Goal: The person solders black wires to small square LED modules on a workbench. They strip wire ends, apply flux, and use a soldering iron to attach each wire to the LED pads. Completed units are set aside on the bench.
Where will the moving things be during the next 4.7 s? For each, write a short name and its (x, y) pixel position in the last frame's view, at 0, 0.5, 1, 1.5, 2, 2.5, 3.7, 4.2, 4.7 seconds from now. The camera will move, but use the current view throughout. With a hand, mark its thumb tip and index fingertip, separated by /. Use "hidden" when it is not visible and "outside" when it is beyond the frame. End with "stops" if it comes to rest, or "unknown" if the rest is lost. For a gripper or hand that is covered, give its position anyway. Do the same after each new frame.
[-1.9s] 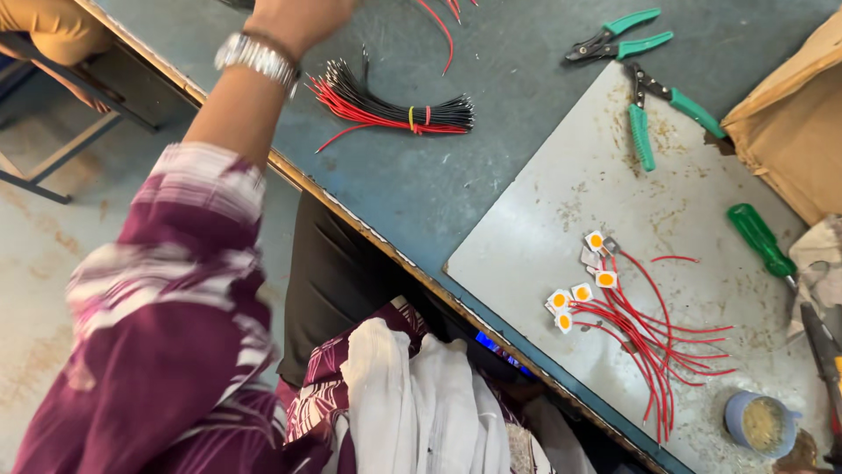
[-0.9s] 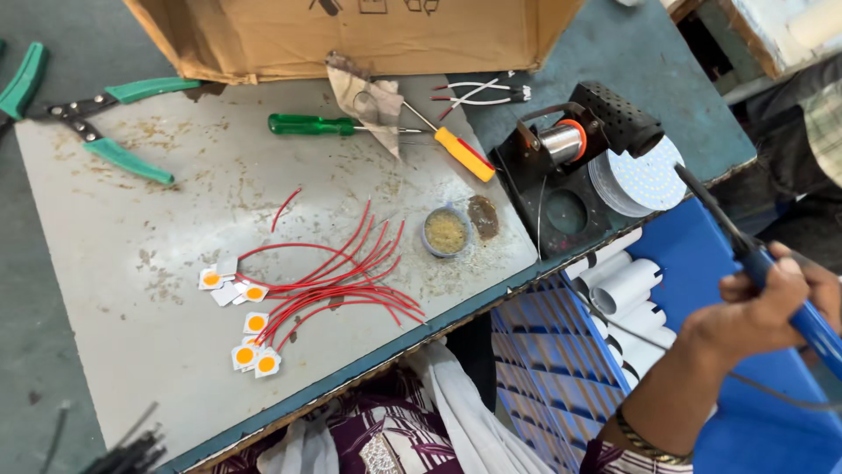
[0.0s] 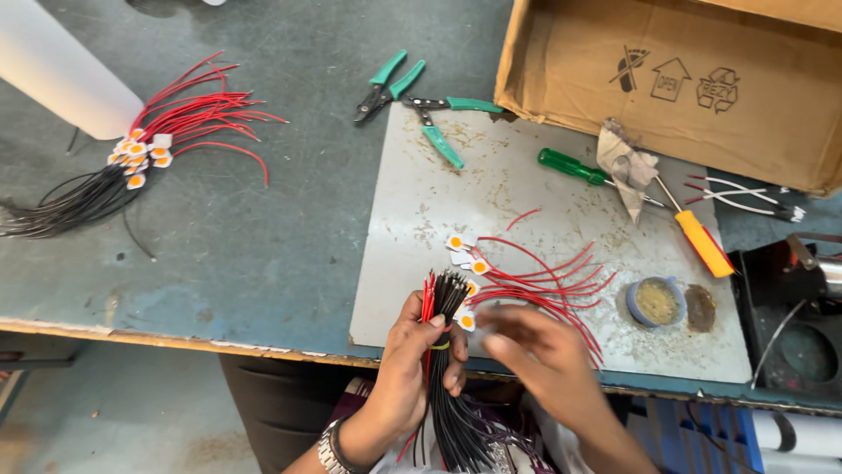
banded bundle of black and red wires: (441, 362) (431, 372) (450, 373) (456, 376) (469, 380) (468, 378) (466, 382) (472, 381) (307, 237)
small bunch of black wires: hidden hidden hidden hidden hidden hidden hidden (512, 318) outside
left hand: (438, 319)/(446, 310) (403, 335)/(422, 319) (442, 331)/(449, 321) (448, 327)/(458, 310) (468, 333)/(475, 319) (470, 333)/(485, 327) (472, 331)/(480, 326) (504, 353)/(492, 353) (348, 242)/(330, 232)
right hand: (504, 349)/(494, 330) (424, 323)/(426, 309) (453, 319)/(449, 320) (470, 314)/(457, 315) (489, 320)/(476, 323) (501, 318)/(492, 336) (495, 323)/(480, 323) (557, 285)/(544, 281) outside

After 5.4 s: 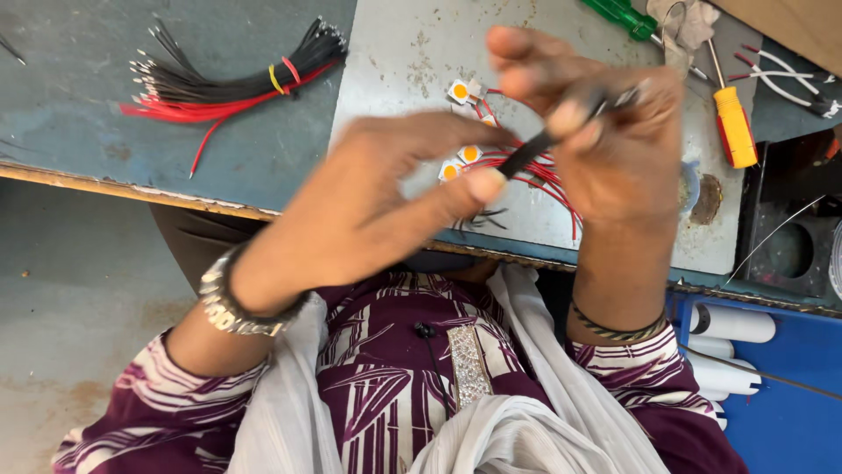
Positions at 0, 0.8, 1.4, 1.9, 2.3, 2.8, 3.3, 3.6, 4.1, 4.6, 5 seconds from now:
small bunch of black wires: (529, 153) (442, 129) (440, 146) (460, 118) (483, 127) (404, 103) (288, 39) (319, 29) outside outside outside
left hand: (471, 190)/(479, 145) (451, 153)/(446, 130) (433, 163)/(447, 142) (462, 127)/(476, 135) (469, 142)/(500, 145) (395, 120)/(400, 121) (259, 44)/(286, 56) (303, 38)/(341, 72) outside outside outside
right hand: (595, 135)/(570, 121) (465, 116)/(487, 36) (450, 153)/(447, 108) (465, 124)/(449, 93) (500, 127)/(471, 108) (419, 107)/(399, 97) (314, 40)/(288, 38) (344, 20)/(315, 26) outside outside outside

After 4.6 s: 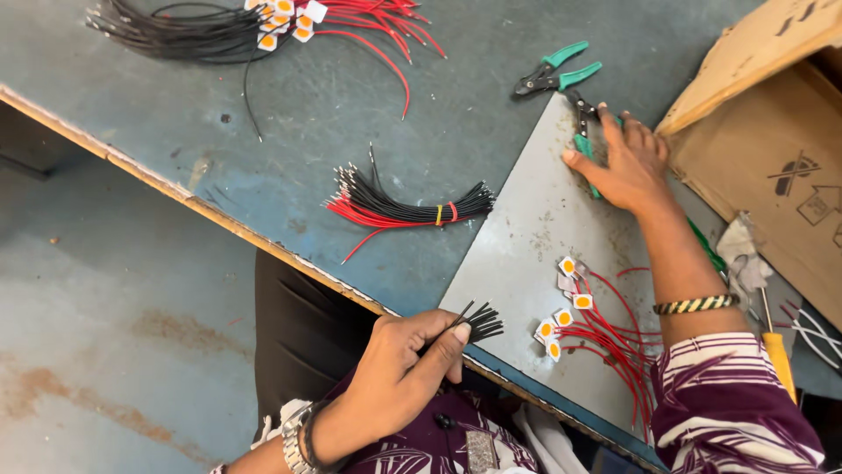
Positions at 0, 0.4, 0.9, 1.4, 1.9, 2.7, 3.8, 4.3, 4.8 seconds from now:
small bunch of black wires: (463, 329) (491, 327) (513, 345) (546, 356) (556, 353) (552, 355) (513, 354) (474, 342) (456, 345)
green-handled wire stripper: (585, 121) (623, 107) (702, 316) (586, 411) (571, 426) (562, 412) (535, 402) (518, 388) (500, 384)
left hand: (464, 329)/(464, 351) (491, 327)/(492, 335) (516, 346)/(514, 345) (552, 356)/(549, 342) (570, 358)/(564, 343) (572, 361)/(568, 349) (536, 352)/(537, 342) (497, 338)/(502, 326) (475, 341)/(481, 330)
right hand: (568, 159)/(607, 105) (609, 129)/(631, 91) (682, 371)/(664, 289) outside/(573, 387) outside/(570, 403) (598, 473)/(549, 388) (558, 469)/(529, 370) (535, 459)/(502, 353) (515, 454)/(484, 353)

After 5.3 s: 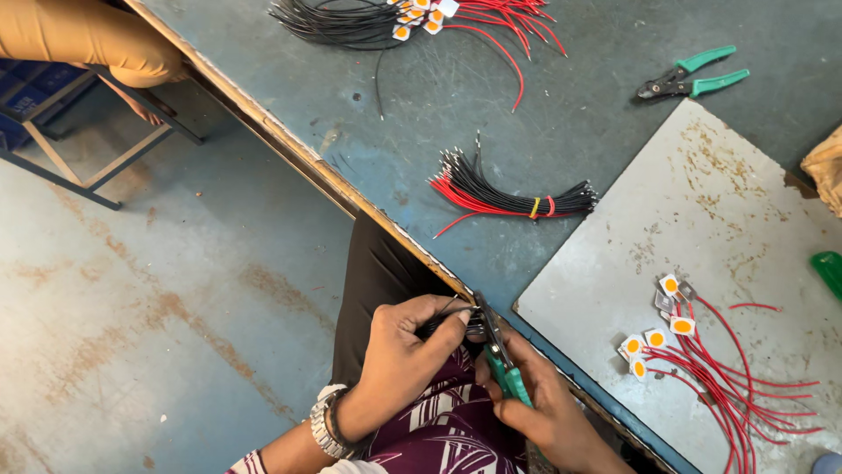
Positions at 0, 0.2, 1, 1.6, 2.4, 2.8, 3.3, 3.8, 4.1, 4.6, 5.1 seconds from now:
small bunch of black wires: (445, 323) (459, 323) (509, 354) (537, 360) (624, 386) (712, 440) (726, 442) (730, 446) (733, 452) (735, 449) (728, 443)
green-handled wire stripper: (500, 355) (516, 360) (670, 401) (698, 401) (750, 181) stops
left hand: (461, 318)/(471, 313) (473, 319)/(482, 316) (521, 350)/(523, 352) (547, 360)/(543, 359) (627, 395)/(634, 414) (713, 454)/(708, 472) (717, 456)/(714, 457) (718, 454)/(713, 457) (719, 465)/(714, 462) (722, 462)/(712, 464) (714, 454)/(706, 455)
right hand: (504, 413)/(483, 334) (520, 420)/(494, 338) outside/(629, 365) outside/(667, 363) (758, 411)/(756, 384) (709, 459)/(686, 420) (739, 453)/(701, 425) (742, 461)/(721, 435) (748, 466)/(724, 446) (758, 463)/(720, 434) (749, 458)/(721, 429)

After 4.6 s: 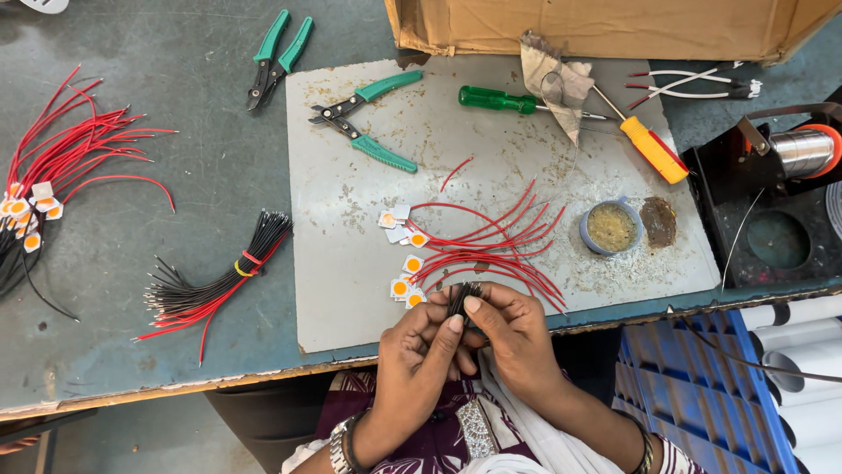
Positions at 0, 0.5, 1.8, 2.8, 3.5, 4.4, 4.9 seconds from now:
small bunch of black wires: (459, 304) (461, 301) (535, 273) (574, 291) (304, 276) (479, 314) (470, 329)
small blue cup of flux: (610, 226) (610, 226) (610, 226) (610, 226) (633, 216) (550, 285) (549, 292)
left hand: (455, 322)/(462, 325) (455, 318)/(463, 319) (533, 283)/(541, 256) (586, 303)/(578, 307) (308, 287)/(314, 275) (484, 315)/(465, 342) (474, 333)/(455, 355)
right hand: (472, 301)/(448, 303) (473, 300)/(455, 295) (567, 264)/(565, 243) (595, 279)/(591, 252) (626, 244)/(742, 153) (538, 321)/(627, 243) (536, 328)/(625, 252)

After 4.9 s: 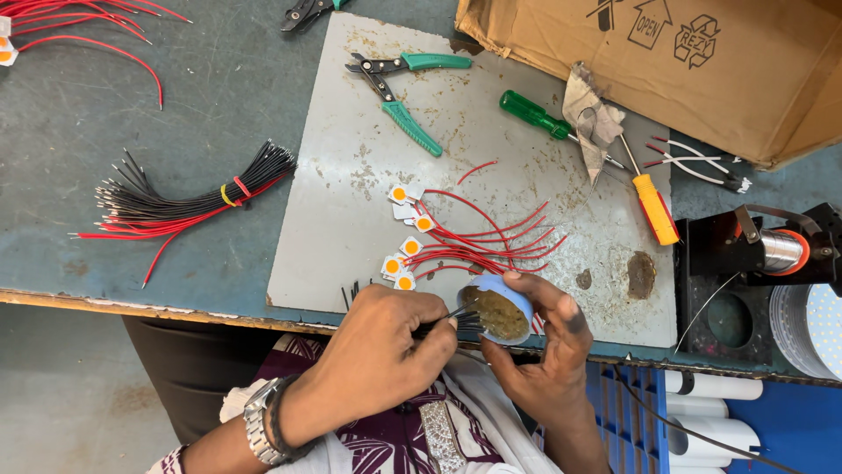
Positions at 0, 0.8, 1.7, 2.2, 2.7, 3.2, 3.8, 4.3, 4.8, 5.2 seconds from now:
small bunch of black wires: (441, 324) (436, 339) (455, 332) (437, 333) (438, 337) (440, 339) (438, 340) (437, 330) (443, 339) (448, 341)
small blue cup of flux: (497, 311) (478, 326) (517, 319) (502, 325) (488, 332) (507, 324) (508, 330) (512, 338) (516, 338) (510, 334)
left hand: (444, 327)/(423, 341) (444, 339)/(422, 346) (460, 338)/(452, 342) (442, 339)/(417, 349) (445, 341)/(425, 353) (446, 341)/(423, 355) (446, 347)/(427, 357) (442, 333)/(418, 344) (450, 347)/(430, 353) (458, 351)/(432, 354)
right hand: (483, 337)/(567, 297) (468, 354)/(544, 320) (502, 343)/(600, 309) (488, 351)/(585, 315) (480, 356)/(571, 335) (494, 346)/(596, 326) (496, 352)/(604, 334) (498, 359)/(616, 346) (504, 361)/(623, 344) (500, 358)/(619, 339)

